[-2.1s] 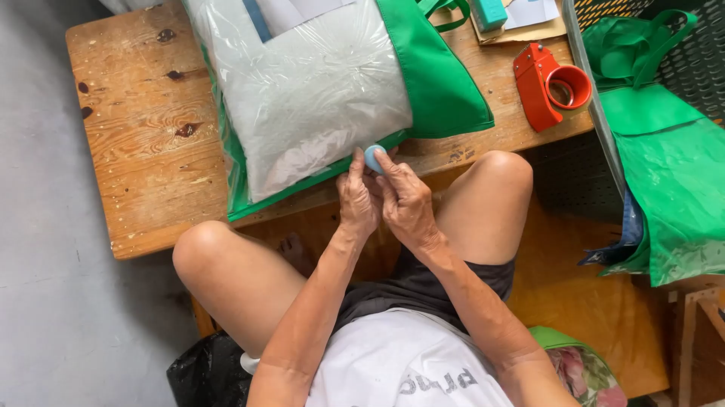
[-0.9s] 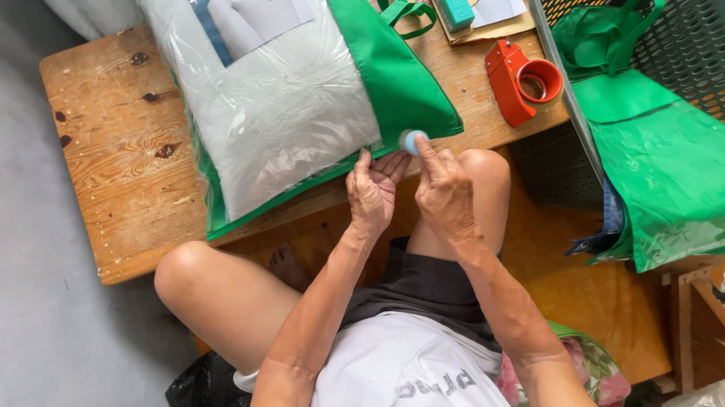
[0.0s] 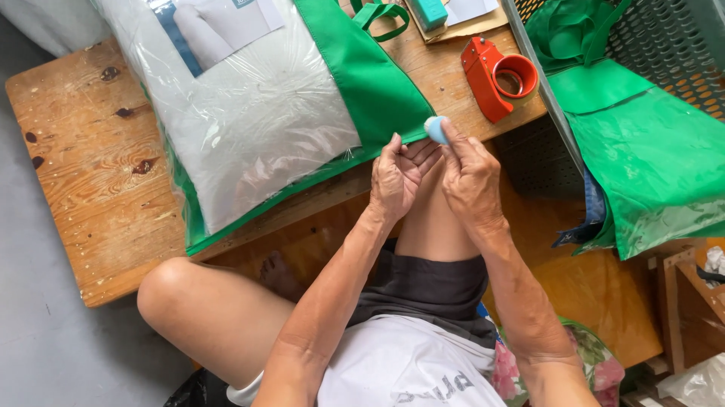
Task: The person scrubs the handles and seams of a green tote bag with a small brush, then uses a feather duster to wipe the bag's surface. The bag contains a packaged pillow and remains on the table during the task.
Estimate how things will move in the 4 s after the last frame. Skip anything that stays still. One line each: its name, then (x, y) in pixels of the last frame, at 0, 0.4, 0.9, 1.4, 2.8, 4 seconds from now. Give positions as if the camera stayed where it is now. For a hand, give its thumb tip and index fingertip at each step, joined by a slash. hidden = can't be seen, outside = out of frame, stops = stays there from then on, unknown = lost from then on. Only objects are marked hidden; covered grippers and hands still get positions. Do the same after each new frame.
small light blue brush: (438, 131) (445, 132) (409, 164) (407, 64) (347, 125) (193, 154)
green and clear tote bag with pillow: (270, 102) (269, 101) (225, 102) (239, 79) (229, 67) (237, 72)
left hand: (396, 133)/(406, 152) (392, 139)/(400, 158) (295, 229)/(303, 236) (186, 186)/(102, 164) (232, 191)/(221, 190) (188, 88)/(174, 106)
right hand: (447, 145)/(442, 120) (453, 143)/(447, 118) (405, 173)/(408, 148) (400, 73)/(407, 69) (345, 140)/(354, 132) (203, 162)/(204, 156)

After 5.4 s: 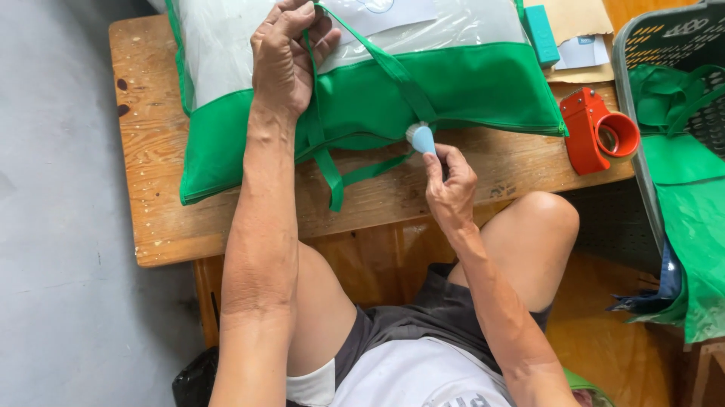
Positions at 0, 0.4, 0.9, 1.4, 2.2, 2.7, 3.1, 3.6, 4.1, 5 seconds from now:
small light blue brush: (423, 140) (501, 140) (403, 189) (386, 202) (303, 96) (320, 188) (319, 181) (342, 226) (339, 198) (359, 212)
green and clear tote bag with pillow: (362, 62) (359, 68) (366, 67) (362, 63) (354, 74) (351, 86) (353, 89) (356, 88) stops
left hand: (309, 9)/(311, 0) (412, 231)/(412, 193) (352, 172)/(317, 176) (346, 153)/(321, 161) (329, 195)/(329, 204) (331, 218)/(334, 218) (336, 221)/(337, 217) (341, 218)/(338, 211) (349, 221)/(337, 195) (328, 191)/(330, 189)
right hand: (429, 155)/(428, 153) (518, 155)/(494, 154) (413, 199)/(405, 204) (395, 213)/(390, 212) (299, 125)/(299, 76) (334, 192)/(315, 182) (336, 186)/(319, 175) (348, 228)/(340, 223) (349, 207)/(338, 193) (371, 219)/(363, 211)

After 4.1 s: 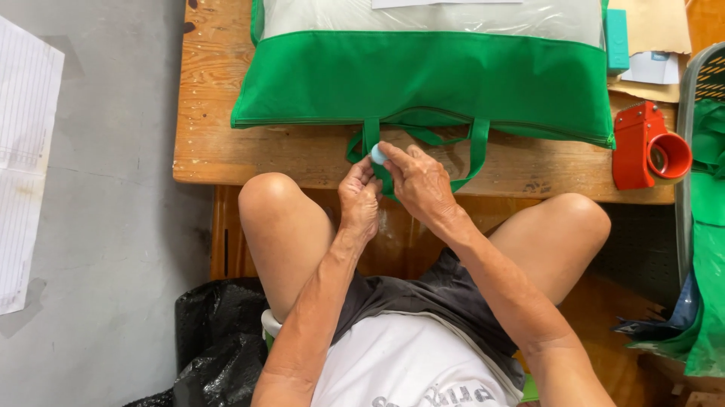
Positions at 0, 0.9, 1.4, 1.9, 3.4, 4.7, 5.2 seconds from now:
small light blue brush: (381, 155) (396, 174) (411, 184) (386, 163) (438, 170) (429, 178) (448, 165)
left hand: (382, 182)/(376, 154) (370, 148)/(371, 147) (379, 162)/(365, 152) (372, 159)/(365, 167) (409, 183)/(400, 183) (417, 191)/(408, 189) (420, 194)/(408, 194)
right hand: (389, 165)/(380, 150) (406, 184)/(399, 174) (422, 199)/(419, 192) (396, 172)/(392, 168) (447, 180)/(439, 170) (437, 190)/(429, 179) (460, 177)/(451, 163)

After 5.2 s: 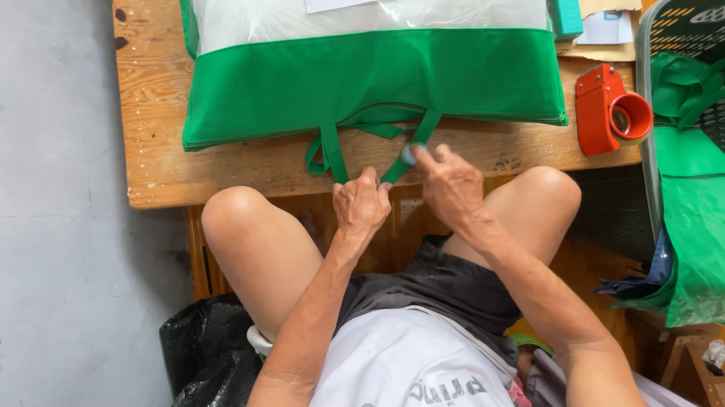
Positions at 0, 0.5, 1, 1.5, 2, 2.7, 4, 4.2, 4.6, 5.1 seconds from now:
small light blue brush: (411, 155) (433, 105) (391, 184) (395, 183) (403, 213) (418, 35) (439, 107) (455, 82) (431, 79) (417, 57)
green and clear tote bag with pillow: (374, 43) (373, 42) (373, 36) (375, 30) (381, 20) outside (367, 13) (366, 15) (365, 17) (368, 8)
left hand: (389, 187)/(377, 189) (387, 190)/(375, 192) (383, 190)/(374, 194) (383, 190)/(375, 193) (382, 218)/(375, 195) outside outside outside outside outside
right hand: (424, 166)/(414, 153) (440, 118)/(431, 97) (397, 186)/(385, 175) (405, 188)/(391, 178) (413, 213)/(397, 201) (432, 49)/(422, 19) (451, 118)/(442, 96) (460, 99)/(465, 68) (440, 99)/(432, 67) (426, 71)/(422, 42)

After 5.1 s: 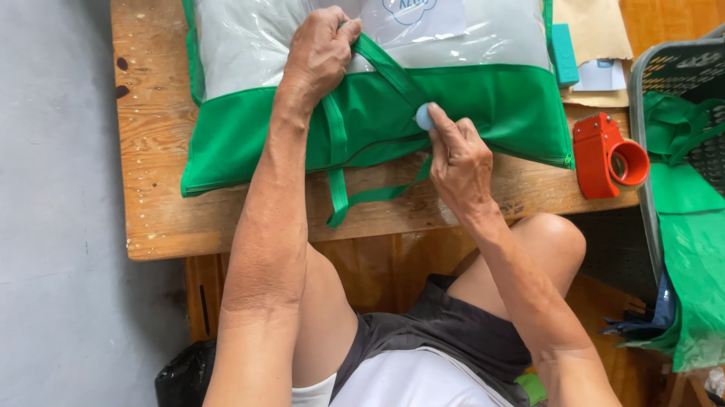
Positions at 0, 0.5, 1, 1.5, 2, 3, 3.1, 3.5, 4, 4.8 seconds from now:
small light blue brush: (427, 118) (395, 48) (437, 50) (470, 71) (487, 49) (451, 64) (412, 96) (463, 62) (440, 36) (357, 87)
green and clear tote bag with pillow: (376, 68) (374, 49) (378, 51) (380, 49) (383, 49) (388, 41) (386, 45) (383, 46) (378, 45) (375, 50)
left hand: (359, 22)/(347, 44) (363, 20)/(362, 48) (404, 35)/(418, 39) (430, 50)/(443, 38) (439, 58)/(463, 21) outside outside outside (438, 22)/outside (413, 3)/outside
right hand: (436, 130)/(433, 105) (404, 66)/(406, 36) (446, 74)/(457, 34) (476, 94)/(485, 54) (497, 73)/(508, 31) (459, 90)/(474, 39) (425, 118)/(425, 77) (473, 90)/(481, 48) (449, 59)/(455, 36) (370, 93)/(359, 79)

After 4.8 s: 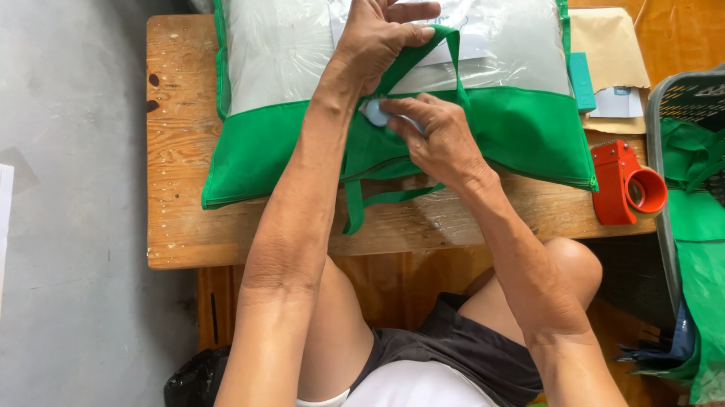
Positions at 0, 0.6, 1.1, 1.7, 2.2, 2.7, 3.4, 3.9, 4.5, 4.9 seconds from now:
small light blue brush: (378, 112) (392, 88) (366, 124) (355, 147) (356, 169) (377, 157) (428, 70) (471, 153) (435, 158) (425, 161)
green and clear tote bag with pillow: (397, 77) (396, 81) (395, 80) (394, 87) (397, 92) (396, 83) (395, 90) (397, 94) stops
left hand: (435, 35)/outside (414, 54)/(416, 29) (418, 28)/(417, 24) (413, 19)/(392, 29) (408, 24)/(386, 36) (409, 27)/(407, 33) (392, 29)/(400, 33) (388, 21)/(385, 43) (394, 19)/(392, 44) (386, 27)/(388, 46)
right hand: (391, 118)/(380, 105) (400, 92)/(393, 69) (387, 129)/(374, 109) (377, 157)/(359, 136) (374, 176)/(357, 163) (398, 171)/(379, 152) (437, 77)/(436, 56) (471, 166)/(469, 147) (450, 168)/(444, 149) (431, 170)/(430, 154)

